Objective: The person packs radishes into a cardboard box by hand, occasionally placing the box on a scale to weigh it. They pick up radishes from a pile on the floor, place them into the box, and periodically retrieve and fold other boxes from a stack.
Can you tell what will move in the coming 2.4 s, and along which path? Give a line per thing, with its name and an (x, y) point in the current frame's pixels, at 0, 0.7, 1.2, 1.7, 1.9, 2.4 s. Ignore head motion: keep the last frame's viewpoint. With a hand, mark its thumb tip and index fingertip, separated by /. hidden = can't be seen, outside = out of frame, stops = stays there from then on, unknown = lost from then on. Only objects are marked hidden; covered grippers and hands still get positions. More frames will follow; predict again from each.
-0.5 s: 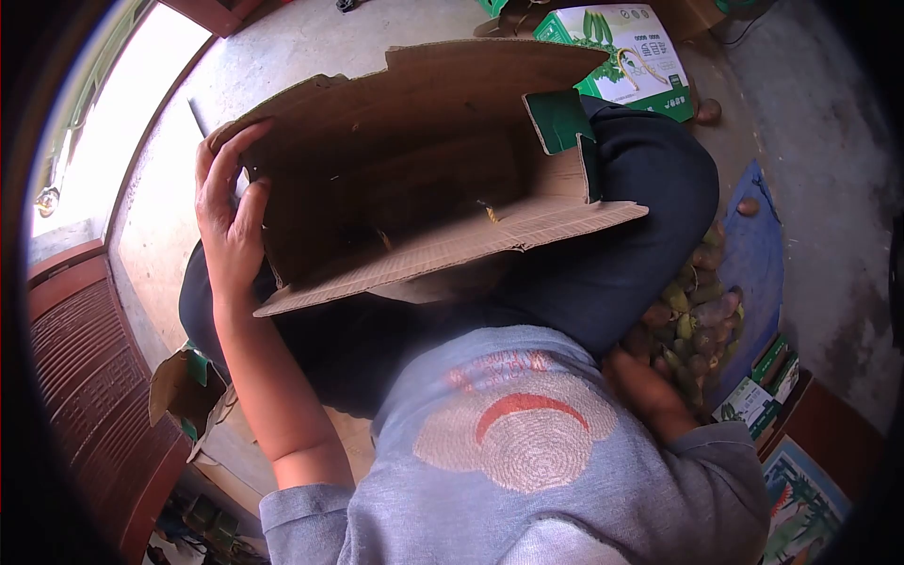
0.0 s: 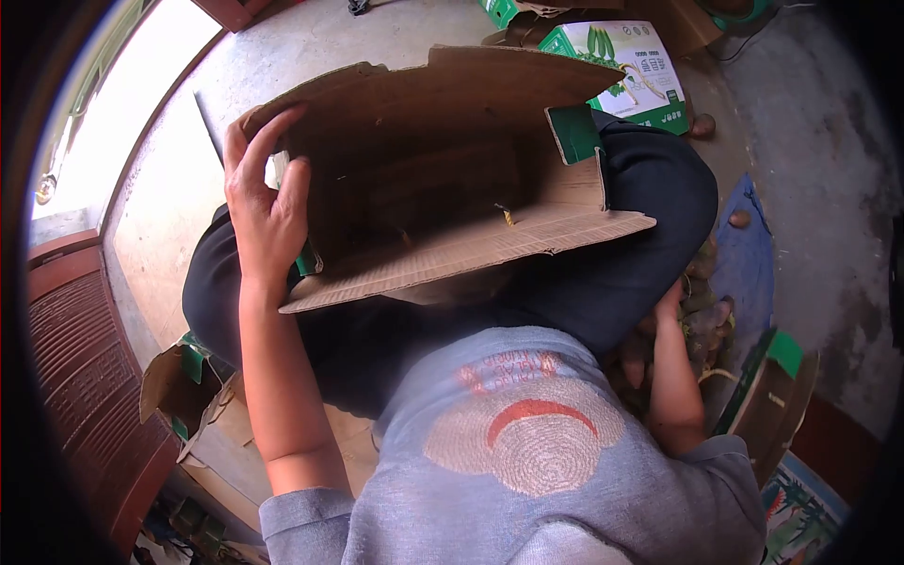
open cardboard box with green flaps: (438, 181) (384, 190) (398, 187) (468, 166) stops
left hand: (294, 163)/(300, 112) (275, 187)/(281, 133) (277, 179)/(285, 125) (284, 161)/(297, 106) (287, 166)/(298, 111) (290, 166)/(302, 113)
right hand: (654, 266)/(664, 255) (424, 198)/(358, 126) (436, 143)/(399, 107) (689, 263)/(689, 271) (680, 277)/(663, 272) (668, 285)/(660, 274)

